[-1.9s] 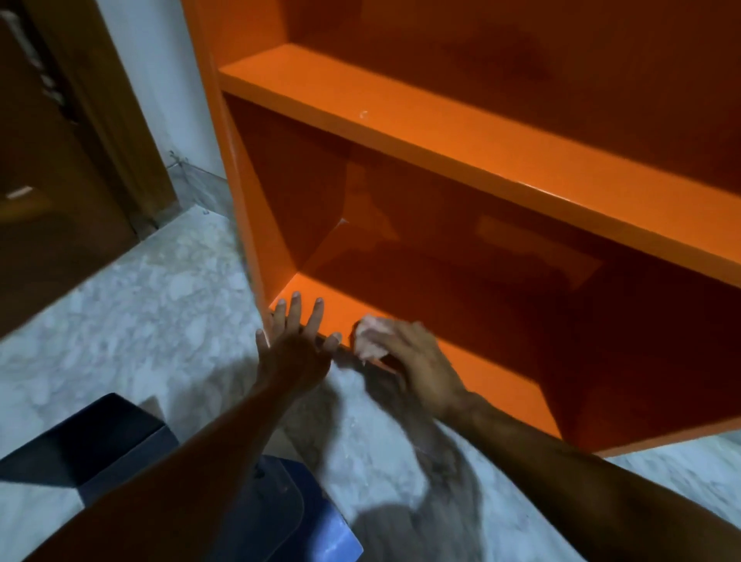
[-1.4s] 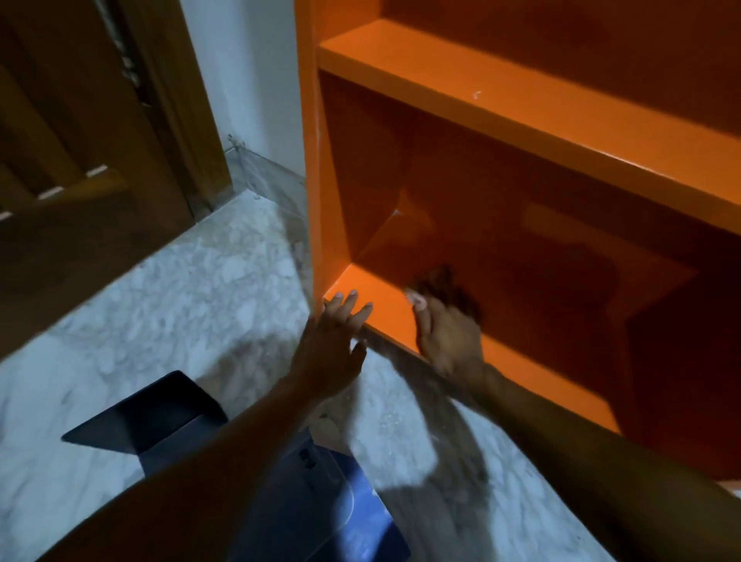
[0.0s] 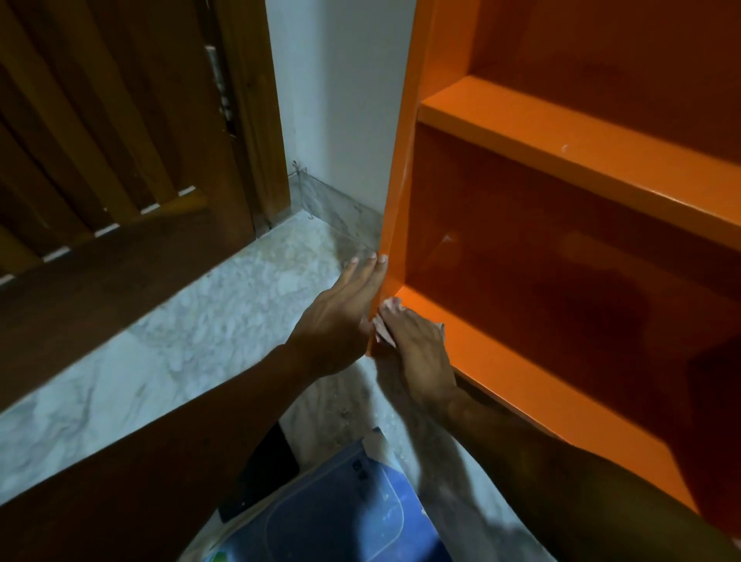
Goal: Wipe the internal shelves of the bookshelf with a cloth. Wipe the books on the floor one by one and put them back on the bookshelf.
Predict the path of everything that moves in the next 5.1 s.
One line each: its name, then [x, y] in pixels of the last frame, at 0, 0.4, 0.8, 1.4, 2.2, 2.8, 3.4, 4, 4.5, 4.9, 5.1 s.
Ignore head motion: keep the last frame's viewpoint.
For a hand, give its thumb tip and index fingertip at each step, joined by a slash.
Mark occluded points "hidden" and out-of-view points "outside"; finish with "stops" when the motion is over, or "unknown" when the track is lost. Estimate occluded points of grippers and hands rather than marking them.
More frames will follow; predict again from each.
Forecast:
white and pink checked cloth: [387, 327] [432, 343] [582, 442] [640, 513] [522, 125] [411, 332] [438, 502] [454, 508] [504, 441] [727, 476] outside
blue math textbook: [336, 521] [336, 521] [336, 521] [336, 521] [336, 521] [336, 521] [336, 521] [335, 545] [355, 506] [433, 397] [468, 369]
left hand: [385, 303]/[381, 263] [371, 309]/[378, 251] [405, 325]/[392, 264] [439, 332]/[436, 262] [447, 72]/outside [405, 161]/[405, 67] outside/[297, 493] [293, 535]/[283, 499] [337, 462]/[341, 462] [340, 360]/[353, 358] [351, 336]/[381, 290]
right hand: [397, 340]/[384, 308] [423, 379]/[414, 374] [566, 487]/[554, 483] [643, 528]/[619, 498] [545, 149]/[538, 95] [447, 326]/[391, 272] [472, 516]/[433, 474] [482, 524]/[448, 476] [523, 464]/[514, 411] [736, 467]/[683, 477] outside

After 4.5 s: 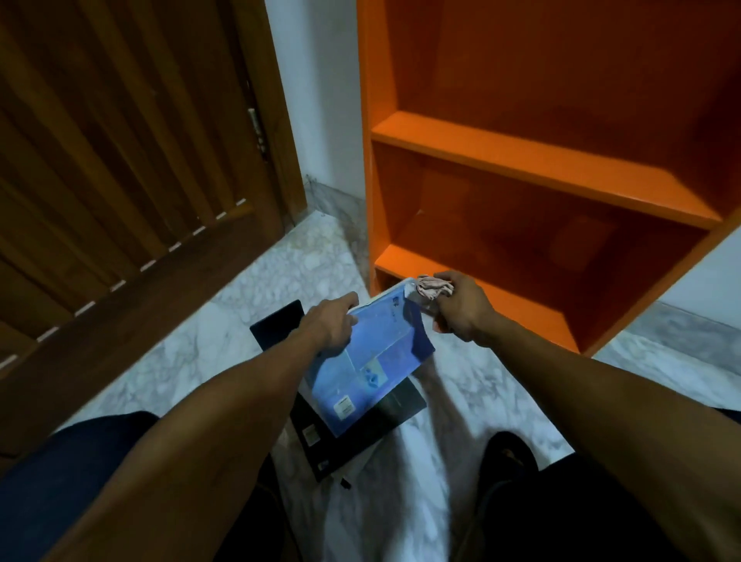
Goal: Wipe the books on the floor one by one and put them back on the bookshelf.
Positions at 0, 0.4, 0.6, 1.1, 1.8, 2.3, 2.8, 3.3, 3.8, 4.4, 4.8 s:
white and pink checked cloth: [432, 290] [494, 260] [498, 228] [509, 180] [489, 157] [433, 285] [473, 187] [388, 296] [458, 337] [433, 269] [423, 285]
blue math textbook: [368, 357] [394, 265] [400, 238] [414, 214] [441, 240] [387, 198] [433, 271] [398, 234] [385, 227] [404, 270] [398, 273]
left hand: [352, 316]/[354, 313] [342, 227]/[346, 227] [342, 205]/[349, 195] [359, 190]/[360, 177] [384, 191]/[396, 183] [322, 172]/[340, 170] [388, 206]/[408, 216] [343, 199]/[363, 201] [309, 195]/[334, 194] [427, 219]/[377, 189] [363, 251]/[367, 222]
right hand: [439, 296]/[438, 277] [492, 253]/[482, 266] [473, 216]/[463, 218] [469, 182]/[458, 171] [474, 176]/[487, 131] [455, 294]/[413, 268] [473, 200]/[473, 155] [422, 314]/[374, 277] [443, 298]/[441, 326] [410, 283]/[410, 278] [410, 285]/[412, 283]

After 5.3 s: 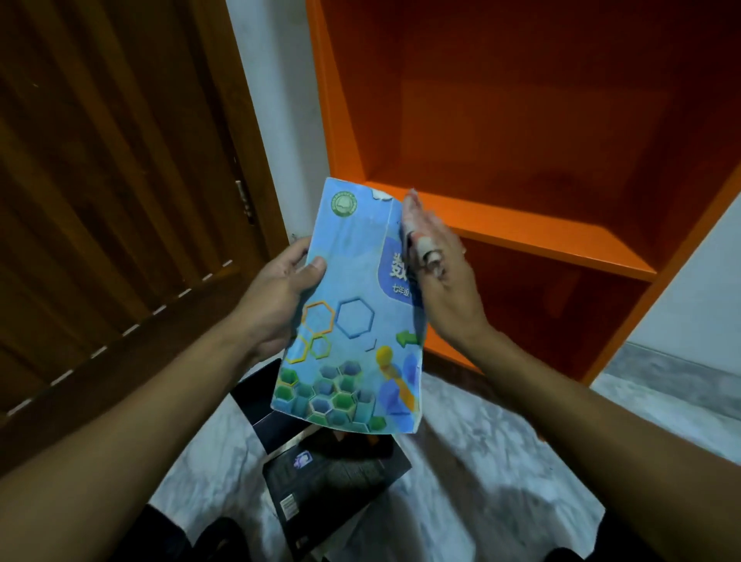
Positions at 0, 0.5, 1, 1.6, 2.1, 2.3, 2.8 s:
white and pink checked cloth: [421, 241] [359, 352] [411, 256] [327, 374] [398, 363] [403, 354] [439, 278]
blue math textbook: [353, 311] [310, 282] [360, 349] [312, 286] [338, 274] [352, 271] [354, 191]
left hand: [324, 260]/[337, 239] [273, 252]/[288, 242] [346, 287]/[365, 274] [278, 250]/[296, 238] [279, 236]/[298, 214] [292, 236]/[305, 215] [303, 238]/[309, 210]
right hand: [415, 251]/[418, 212] [343, 370]/[341, 336] [399, 244]/[404, 217] [343, 385]/[323, 374] [377, 315]/[389, 292] [392, 305]/[382, 293] [449, 226]/[418, 249]

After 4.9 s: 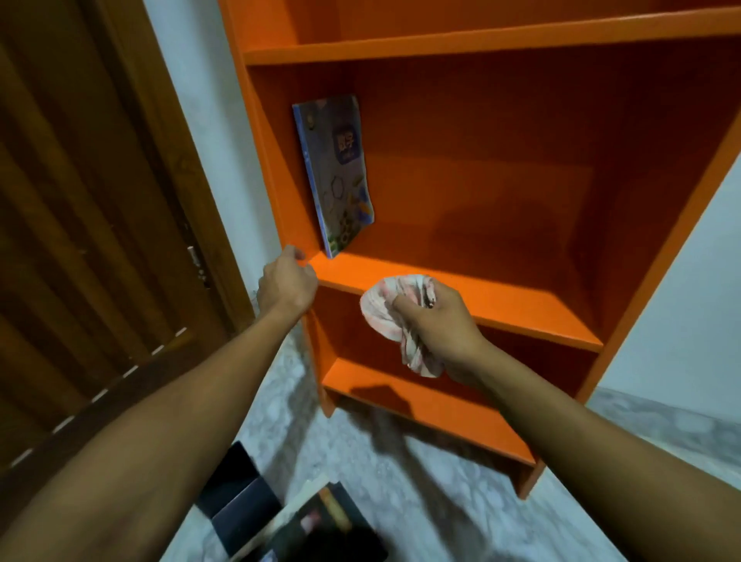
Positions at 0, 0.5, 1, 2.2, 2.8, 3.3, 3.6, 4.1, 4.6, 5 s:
white and pink checked cloth: [399, 316] [411, 482] [411, 487] [409, 479] [444, 413] [439, 356] [375, 425] [392, 437] [403, 390] [333, 470]
black Cyber Law book: [324, 533] [324, 533] [328, 557] [355, 406] [357, 390] [366, 398] [336, 354] [337, 382] [395, 390] [342, 354]
left hand: [304, 263]/[301, 255] [308, 518]/[295, 504] outside/[273, 532] [304, 413]/[312, 411] [310, 392]/[317, 389] [330, 401]/[340, 394] [287, 374]/[296, 374] [294, 389]/[304, 399] [357, 398]/[364, 407] [289, 379]/[292, 386]
right hand: [395, 295]/[401, 306] [414, 446]/[412, 471] [409, 447]/[413, 464] [390, 434]/[384, 427] [450, 379]/[422, 386] [419, 369]/[427, 347] [366, 452]/[358, 444] [421, 393]/[412, 408] [372, 406]/[379, 374] [323, 500]/[316, 493]

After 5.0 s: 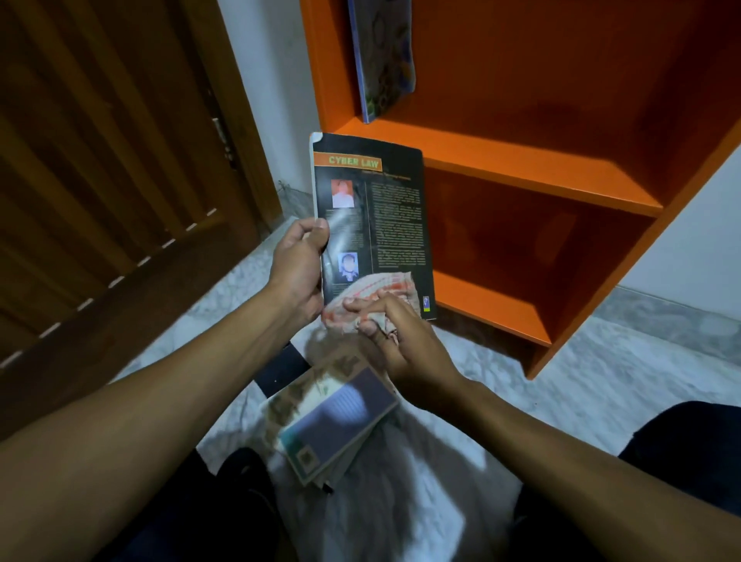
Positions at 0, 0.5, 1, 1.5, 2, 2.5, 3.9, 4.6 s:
white and pink checked cloth: [370, 301] [414, 355] [422, 336] [400, 313] [451, 286] [466, 222] [405, 252] [417, 334]
black Cyber Law book: [373, 229] [358, 215] [371, 252] [344, 257] [378, 267] [418, 282] [392, 281] [340, 227]
left hand: [327, 226]/[331, 229] [300, 206]/[308, 212] [321, 242]/[323, 240] [366, 259]/[345, 236] [346, 246]/[349, 220] [384, 243]/[395, 225] [365, 239]/[382, 236] [284, 184]/[302, 184]
right hand: [361, 322]/[354, 321] [430, 310]/[412, 318] [404, 286]/[406, 279] [375, 314]/[388, 296] [493, 251]/[451, 264] [434, 219]/[423, 191] [398, 290]/[374, 252] [414, 281]/[420, 296]

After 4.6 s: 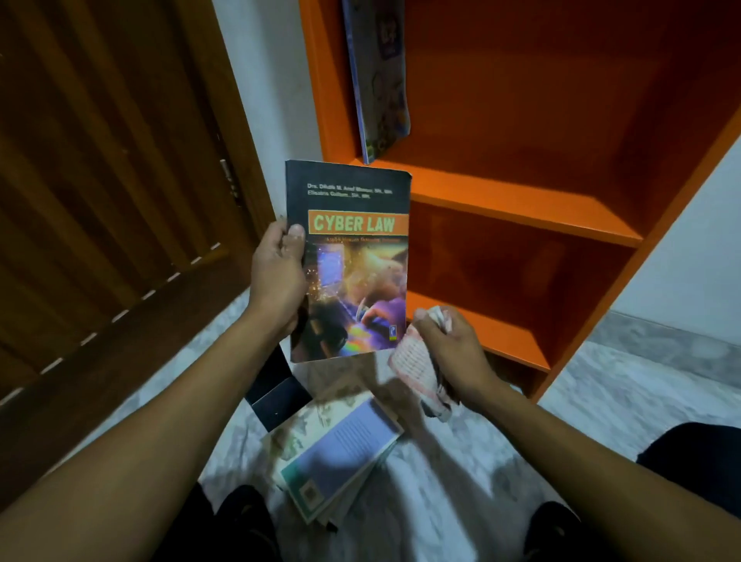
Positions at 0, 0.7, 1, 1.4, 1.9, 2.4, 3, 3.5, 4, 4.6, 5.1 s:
white and pink checked cloth: [421, 363] [458, 294] [469, 197] [471, 153] [464, 178] [437, 264] [448, 384] [448, 387] [436, 349] [481, 256] [400, 342]
black Cyber Law book: [348, 262] [408, 202] [402, 57] [414, 34] [403, 39] [401, 114] stops
white and purple illustrated book: [332, 446] [332, 446] [332, 446] [332, 446] [332, 446] [332, 446] [332, 446] [342, 433] [381, 358] [439, 271] [408, 252]
left hand: [295, 223]/[311, 223] [342, 251]/[353, 234] [343, 165]/[346, 158] [374, 116]/[373, 115] [368, 115]/[362, 112] [347, 181]/[342, 181] [338, 420]/[312, 392] [320, 424]/[304, 401] [339, 333]/[340, 337] [358, 277]/[372, 279] [332, 263]/[343, 258]
right hand: [417, 311]/[423, 325] [445, 242]/[440, 244] [471, 138]/[475, 137] [479, 91]/[479, 99] [466, 126]/[465, 131] [423, 230]/[429, 218] [431, 354]/[446, 347] [434, 356]/[451, 354] [451, 326]/[440, 329] [462, 272]/[461, 221] [390, 370]/[372, 344]

